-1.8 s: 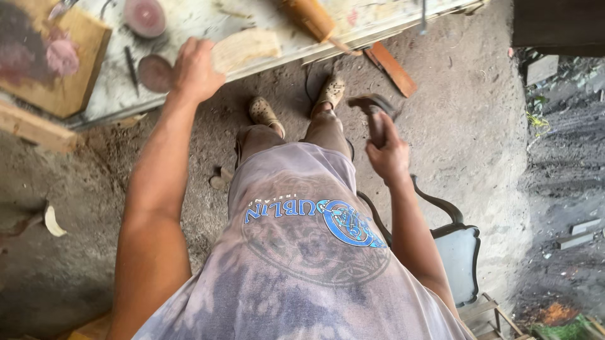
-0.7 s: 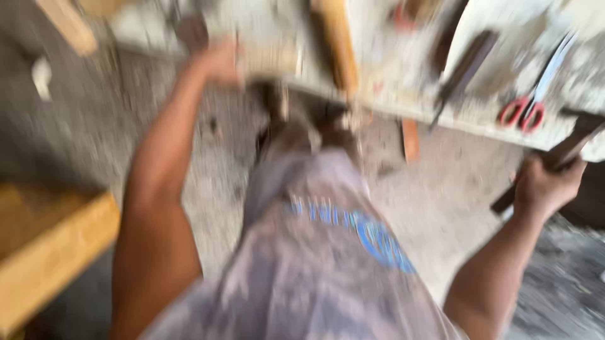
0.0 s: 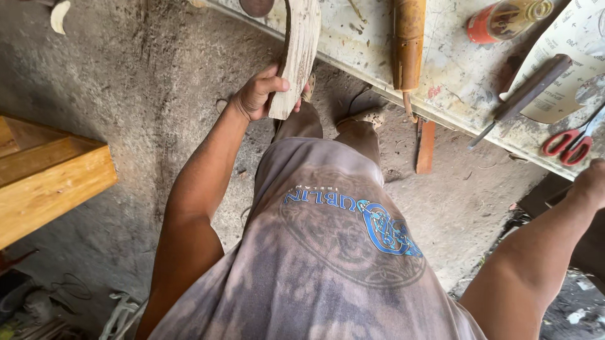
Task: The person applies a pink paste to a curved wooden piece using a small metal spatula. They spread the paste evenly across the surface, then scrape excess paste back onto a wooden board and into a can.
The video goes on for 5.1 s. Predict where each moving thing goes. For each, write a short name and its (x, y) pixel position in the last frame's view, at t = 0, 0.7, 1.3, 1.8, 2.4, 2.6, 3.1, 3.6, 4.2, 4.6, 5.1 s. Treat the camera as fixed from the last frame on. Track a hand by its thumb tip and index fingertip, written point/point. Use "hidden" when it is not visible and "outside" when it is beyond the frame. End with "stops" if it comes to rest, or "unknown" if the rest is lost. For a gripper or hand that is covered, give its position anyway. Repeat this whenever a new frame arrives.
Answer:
curved wooden piece: (300, 47) outside outside outside outside outside outside outside outside outside outside
claw hammer with wooden handle: (571, 202) outside stops
left hand: (287, 86)/(307, 70) outside outside outside outside outside outside outside outside outside outside
right hand: (594, 147)/(581, 149) (529, 90)/(532, 82) outside outside outside outside outside outside outside outside (563, 167)/(573, 164)

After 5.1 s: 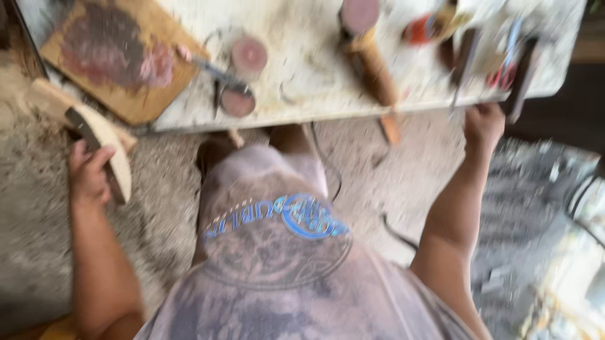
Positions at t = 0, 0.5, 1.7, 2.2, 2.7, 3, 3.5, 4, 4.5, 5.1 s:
curved wooden piece: (106, 149) (59, 167) (148, 92) (153, 95) (124, 96) (103, 99) (127, 91) (147, 106) (152, 95) (141, 91)
claw hammer with wooden handle: (522, 77) (500, 110) (261, 98) (146, 96) (184, 90) (173, 108) (87, 91) (117, 88) (50, 96) (185, 70)
left hand: (106, 151)/(96, 137) (59, 167)/(64, 153) (154, 118)/(128, 82) (156, 119)/(128, 84) (134, 105)/(124, 85) (82, 101)/(84, 83) (109, 100)/(135, 109) (148, 129)/(116, 93) (161, 117)/(120, 93) (144, 119)/(110, 99)
right hand: (468, 105)/(472, 96) (471, 136)/(491, 135) (268, 120)/(277, 102) (205, 109)/(165, 78) (228, 110)/(225, 64) (210, 126)/(223, 104) (180, 107)/(191, 78) (192, 101)/(201, 85) (180, 110)/(172, 67) (256, 89)/(257, 59)

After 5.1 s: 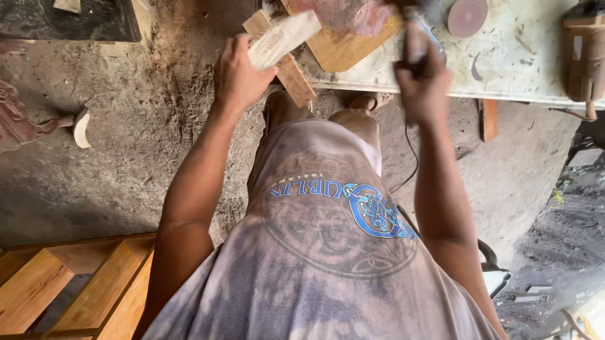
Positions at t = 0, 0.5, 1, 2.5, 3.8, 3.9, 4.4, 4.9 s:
curved wooden piece: (282, 40) (262, 43) (278, 57) (310, 71) (309, 63) (310, 64) (308, 60) (310, 59)
claw hammer with wooden handle: (414, 47) (485, 50) stops
small metal spatula knife with black handle: (433, 40) (433, 40) (391, 28) hidden hidden hidden hidden hidden
left hand: (275, 70)/(251, 41) (272, 67)/(246, 54) (271, 61)/(260, 42) (287, 59)/(322, 63) (278, 53)/(316, 59) (278, 52)/(316, 57) (275, 50)/(316, 53) (278, 49)/(315, 51)
right hand: (402, 67)/(419, 35) (470, 53)/(484, 34) (395, 29)/(396, 32) (406, 55)/(409, 36) (403, 54)/(413, 34) (415, 52)/(423, 32) (399, 61)/(404, 42) (411, 55)/(422, 35)

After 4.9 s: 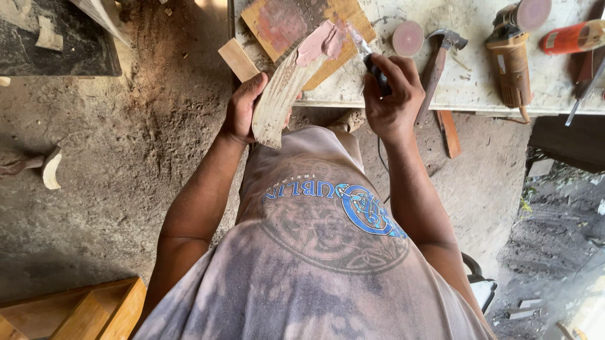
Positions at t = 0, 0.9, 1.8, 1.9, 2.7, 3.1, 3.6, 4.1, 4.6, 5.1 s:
curved wooden piece: (286, 82) (294, 87) (292, 83) (292, 80) (288, 75) (281, 59) (312, 49) (312, 54) (322, 61) (320, 69)
small metal spatula knife with black handle: (367, 57) (357, 61) (361, 63) (363, 60) (356, 58) (350, 53) (338, 80) (344, 84) (370, 97) (347, 88)
left hand: (259, 75)/(291, 77) (271, 75)/(298, 82) (266, 70)/(291, 83) (265, 70)/(291, 82) (255, 66)/(288, 70) (257, 46)/(285, 56) (294, 33)/(308, 52) (295, 41)/(307, 54) (298, 50)/(316, 60) (297, 53)/(321, 64)
right hand: (370, 74)/(375, 57) (362, 77)/(362, 61) (371, 78)/(370, 61) (370, 78)/(372, 61) (362, 80)/(361, 56) (348, 85)/(352, 59) (337, 105)/(341, 83) (342, 111)/(343, 93) (370, 111)/(371, 95) (346, 107)/(355, 85)

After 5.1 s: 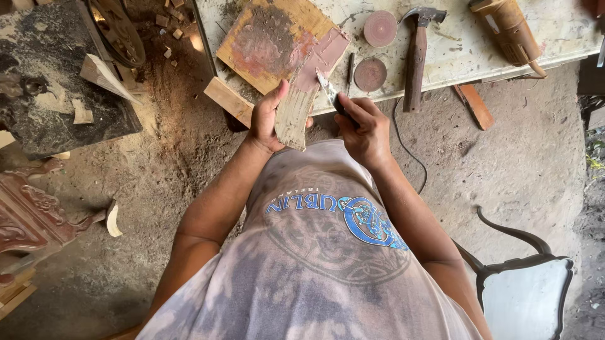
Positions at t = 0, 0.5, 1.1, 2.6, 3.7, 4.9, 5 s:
curved wooden piece: (304, 87) (299, 95) (294, 85) (309, 83) (304, 88) (291, 86) (295, 87)
small metal spatula knife with black handle: (334, 98) (339, 86) (366, 54) (331, 93) (321, 101) (360, 68) (350, 69)
left hand: (278, 79)/(305, 82) (274, 86)/(303, 89) (269, 84)/(290, 70) (281, 74)/(304, 72) (278, 78)/(297, 82) (264, 77)/(286, 77) (264, 78)/(287, 79)
right hand: (338, 116)/(339, 94) (347, 102)/(343, 95) (379, 77)/(376, 60) (342, 109)/(337, 90) (340, 115)/(334, 99) (368, 88)/(364, 71) (363, 87)/(358, 71)

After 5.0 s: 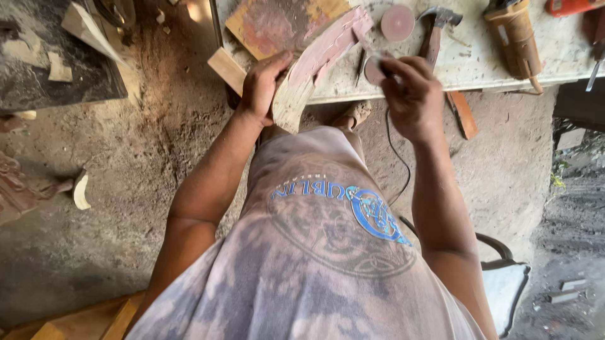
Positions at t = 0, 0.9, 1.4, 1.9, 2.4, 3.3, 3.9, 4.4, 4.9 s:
curved wooden piece: (312, 66) (307, 60) (312, 65) (307, 61) (301, 70) (305, 63) (315, 62) (256, 85) (260, 90)
small metal spatula knife with black handle: (375, 55) (338, 79) (357, 54) (362, 43) (360, 50) (329, 92) (325, 84) (349, 59) (338, 66)
left hand: (282, 52)/(305, 56) (282, 54)/(305, 53) (287, 57)/(311, 59) (278, 53)/(302, 56) (274, 53)/(302, 51) (275, 50)/(302, 53) (289, 54)/(311, 58) (235, 72)/(254, 72) (241, 82)/(258, 84)
right hand: (385, 76)/(383, 58) (341, 104)/(345, 80) (358, 74)/(364, 56) (364, 79)/(368, 55) (365, 78)/(373, 53) (351, 112)/(340, 94) (341, 101)/(332, 87) (359, 69)/(354, 56) (355, 73)/(346, 66)

